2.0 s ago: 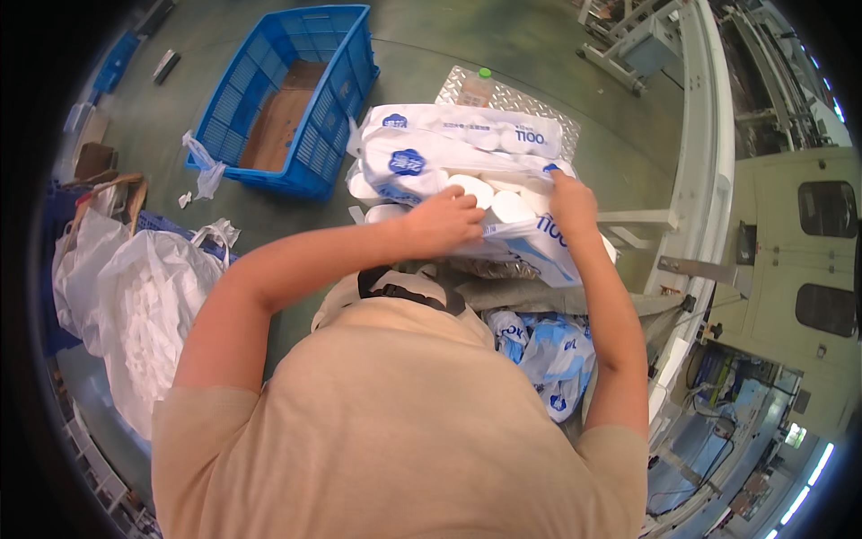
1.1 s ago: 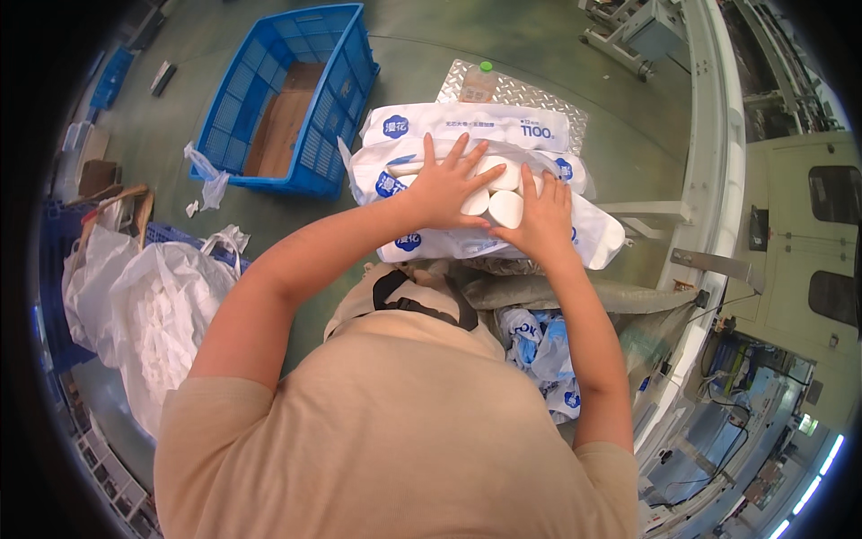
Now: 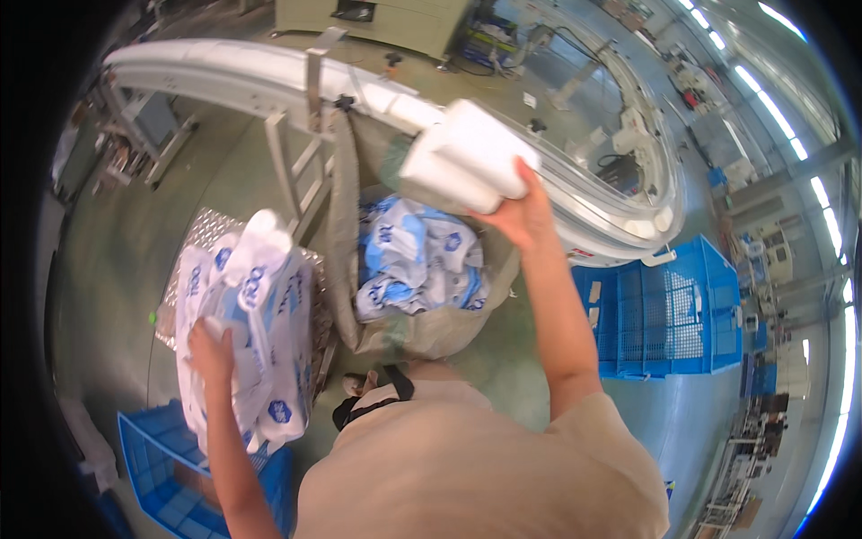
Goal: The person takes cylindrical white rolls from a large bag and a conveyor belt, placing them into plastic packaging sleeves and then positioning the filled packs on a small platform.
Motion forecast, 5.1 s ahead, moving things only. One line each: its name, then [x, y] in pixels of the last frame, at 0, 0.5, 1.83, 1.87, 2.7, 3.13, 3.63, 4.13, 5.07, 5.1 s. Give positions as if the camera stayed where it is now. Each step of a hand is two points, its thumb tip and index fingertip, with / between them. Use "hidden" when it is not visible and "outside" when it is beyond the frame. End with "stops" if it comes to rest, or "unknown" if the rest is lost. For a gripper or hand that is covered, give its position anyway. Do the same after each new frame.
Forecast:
white paper roll: [451, 175] [659, 226] hidden hidden hidden hidden hidden hidden hidden hidden
white paper roll: [490, 146] [667, 209] [604, 186] [612, 184] [664, 222] [614, 162] [620, 166] [659, 192] [711, 234] [710, 231]
white paper roll: [215, 334] [142, 291] [277, 241] [274, 237] [389, 198] [535, 264] [489, 294] [516, 273] [553, 256] [555, 254]
left hand: [229, 333]/[200, 317] [137, 319]/[129, 325] [253, 263]/[254, 257] [253, 261]/[255, 252] [375, 208]/[385, 202] [507, 266]/[522, 264] [468, 319]/[472, 303] [490, 285]/[489, 282] [537, 253]/[533, 253] [542, 253]/[536, 252]
right hand: [523, 159]/[494, 155] [674, 213]/[675, 218] [629, 185]/[616, 184] [637, 186]/[623, 184] [681, 228]/[672, 229] [627, 172]/[622, 171] [630, 178]/[632, 175] [620, 165]/[619, 160] [719, 231]/[720, 242] [719, 229]/[722, 242]

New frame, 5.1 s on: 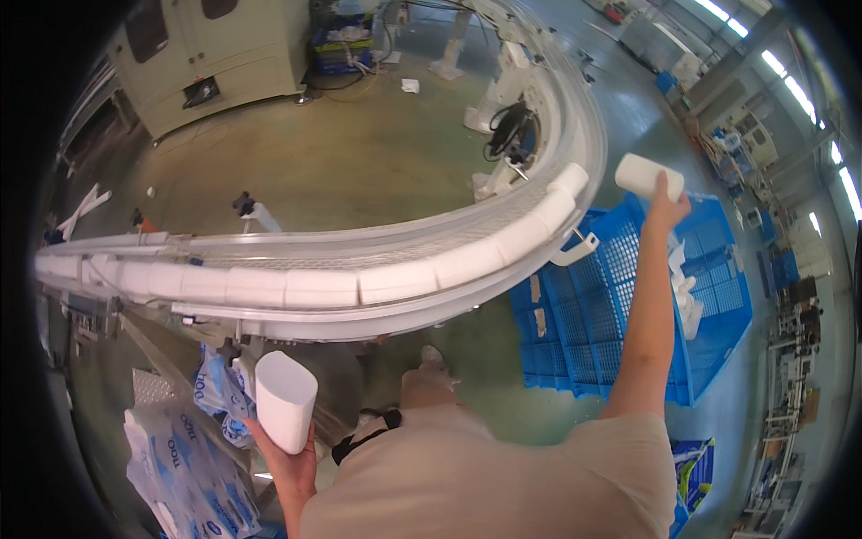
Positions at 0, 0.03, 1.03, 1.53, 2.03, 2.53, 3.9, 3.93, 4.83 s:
white paper roll: [649, 178] [645, 172] [585, 174] [585, 174] hidden hidden hidden hidden hidden
white paper roll: [285, 400] [286, 398] [494, 259] [573, 182] hidden hidden hidden hidden hidden
white paper roll: hidden hidden hidden hidden hidden hidden [189, 499] [192, 501] [318, 259]
white paper roll: hidden hidden hidden hidden hidden hidden [165, 512] [166, 513] [327, 240]
left hand: [244, 422]/[268, 399] [245, 422]/[269, 399] [446, 263]/[440, 260] [410, 310]/[387, 299] [332, 461]/[316, 446] outside [192, 524]/[168, 523] [194, 527]/[170, 526] [197, 535]/[167, 528]
right hand: [659, 169]/[670, 184] [659, 164]/[674, 181] [526, 267]/[497, 211] [580, 170]/[584, 158] [419, 183]/[407, 183] [185, 512]/[176, 512] [189, 510]/[164, 520] [192, 511]/[166, 521] [329, 215]/[335, 216]

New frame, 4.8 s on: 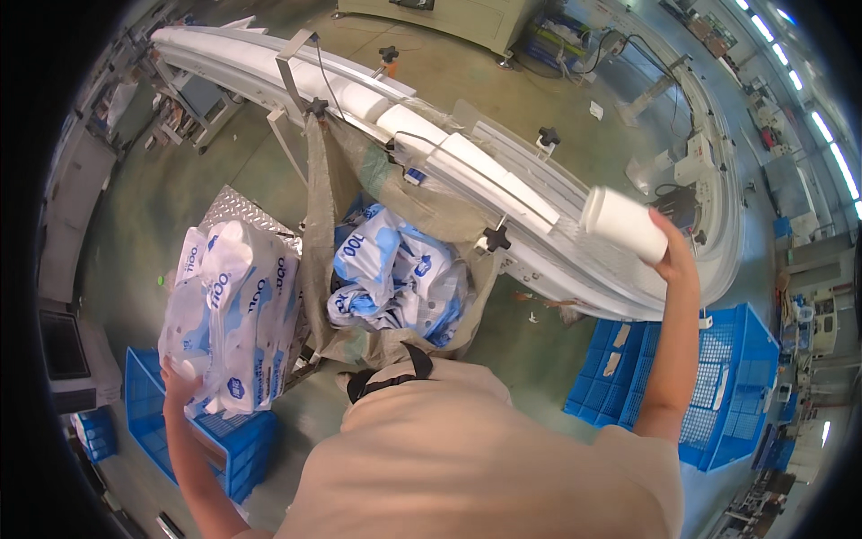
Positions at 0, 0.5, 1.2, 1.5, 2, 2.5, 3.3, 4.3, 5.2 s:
white and blue plastic wrapper: [209, 296] [212, 297] [229, 321] [233, 309] [231, 307] [207, 312] [207, 312] [219, 318] [256, 308]
white paper roll: [622, 229] [566, 219] hidden hidden hidden hidden hidden hidden hidden
white paper roll: [630, 221] [624, 242] hidden hidden hidden hidden hidden hidden hidden
white paper roll: hidden hidden hidden hidden [174, 316] [209, 326] [359, 204] hidden hidden
white paper roll: hidden hidden hidden hidden hidden [184, 271] [657, 283] hidden hidden
left hand: [198, 379]/[163, 352] [211, 327]/[197, 304] [245, 309]/[215, 271] [249, 289]/[222, 254] [185, 317]/[145, 302] [168, 335]/[177, 283] [304, 188]/[335, 183] [222, 253]/[221, 243] [228, 285]/[207, 245]
right hand: [655, 212]/[640, 210] [654, 234]/[648, 234] [285, 244]/[285, 203] [256, 220]/[264, 206] [251, 215]/[257, 212] [226, 240]/[236, 224] [586, 207]/[590, 221] [536, 186]/[525, 178] [263, 216]/[259, 226]

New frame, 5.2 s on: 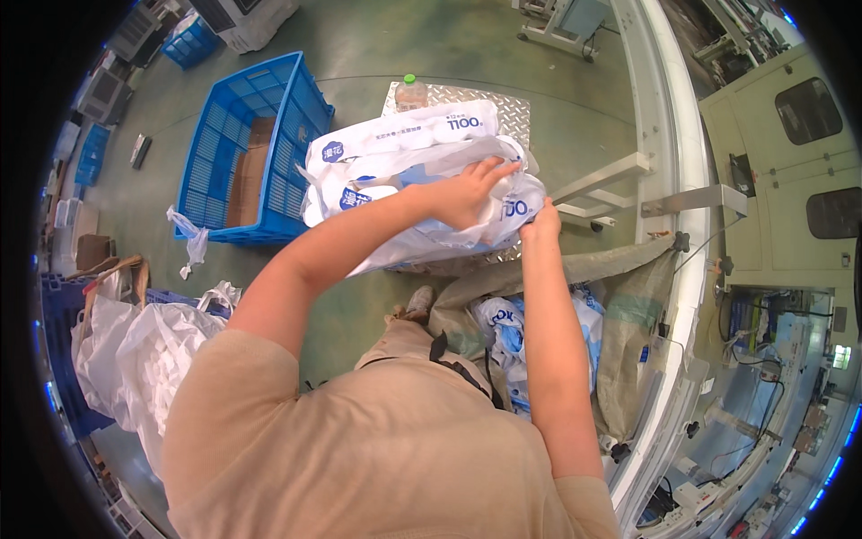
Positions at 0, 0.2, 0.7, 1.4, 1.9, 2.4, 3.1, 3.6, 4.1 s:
white and blue plastic wrapper: [431, 202] [426, 200] [448, 219] [428, 167] stops
white paper roll: hidden [482, 199] [451, 188] [621, 395] [638, 368] [621, 435] [533, 458] [511, 494] outside
white paper roll: hidden hidden hidden [620, 423] [636, 499] [622, 536] [600, 509] [540, 516] outside
left hand: [478, 208]/[513, 166] [471, 207]/[504, 176] [412, 176]/[436, 164] [617, 389]/[618, 367] [634, 372]/[629, 353] [623, 440]/[616, 417] [524, 463]/[519, 439] [517, 501]/[511, 483] outside
right hand: [547, 195]/[532, 190] [542, 192]/[528, 186] [571, 179]/[569, 168] [647, 432]/[640, 409] [648, 524]/[646, 506] outside [606, 533]/[604, 514] [572, 528]/[564, 495] outside

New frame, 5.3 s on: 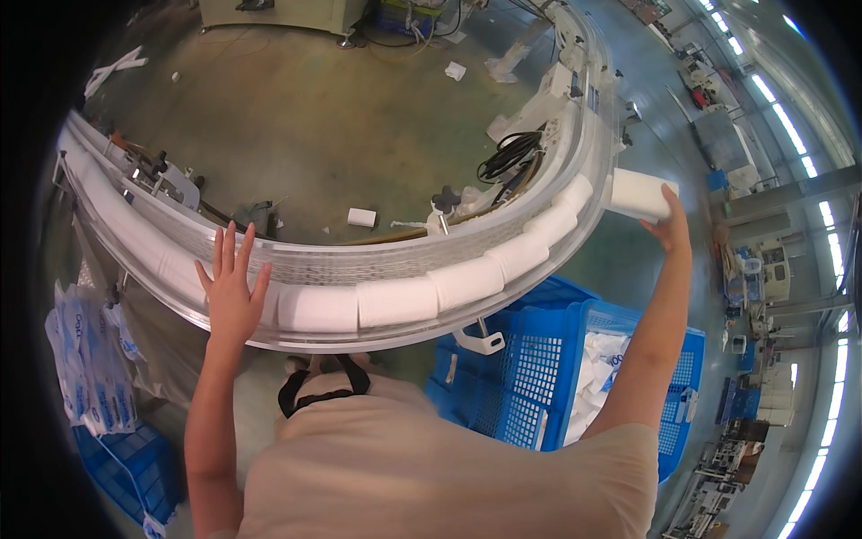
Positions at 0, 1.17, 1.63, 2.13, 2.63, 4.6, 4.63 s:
white and blue plastic wrapper: [78, 357] [78, 357] [78, 357] [78, 357] [78, 357] [93, 334] [92, 334]
white paper roll: [642, 195] [583, 213] [579, 207] hidden hidden hidden hidden
right hand: [666, 187]/[658, 189] [598, 194]/[589, 192] [590, 200]/[597, 190] [619, 120]/[623, 117] [94, 430]/[84, 437] unknown

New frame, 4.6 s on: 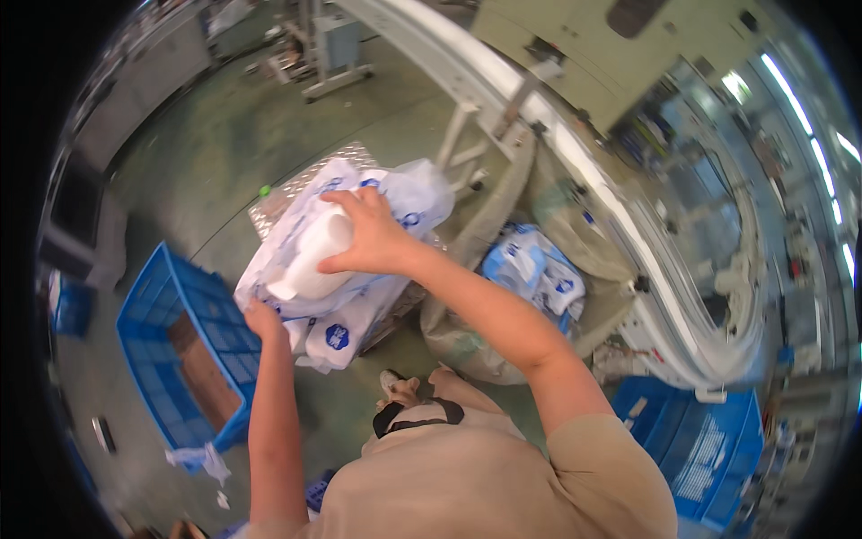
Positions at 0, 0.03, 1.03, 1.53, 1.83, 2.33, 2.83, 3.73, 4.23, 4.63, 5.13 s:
white and blue plastic wrapper: [357, 243] [354, 240] [325, 260] [325, 262] [350, 267] [368, 275] [552, 267] [564, 284] [528, 296] [608, 295] [608, 295]
white paper roll: [321, 256] [314, 254] [681, 314] hidden hidden hidden hidden hidden hidden hidden hidden
white paper roll: hidden hidden hidden hidden [328, 311] [334, 296] [735, 278] [760, 379] [754, 357] [709, 334] [672, 344]
left hand: [253, 297]/[258, 298] [250, 296]/[254, 297] [234, 289]/[232, 285] [240, 305]/[241, 302] [290, 327]/[285, 323] [279, 322]/[285, 317] [537, 313]/[549, 294] [565, 313]/[558, 307] [556, 343]/[554, 335] [693, 300]/[685, 304] [666, 356]/[664, 316]
right hand: [325, 264]/[332, 197] [332, 257]/[336, 193] [700, 322]/[689, 320] [691, 314]/[698, 308] [550, 239]/[539, 230] [368, 295]/[352, 272] [756, 304]/[736, 288] [770, 392]/[760, 386] [769, 368]/[756, 365] [720, 352]/[722, 332] [693, 344]/[676, 331]

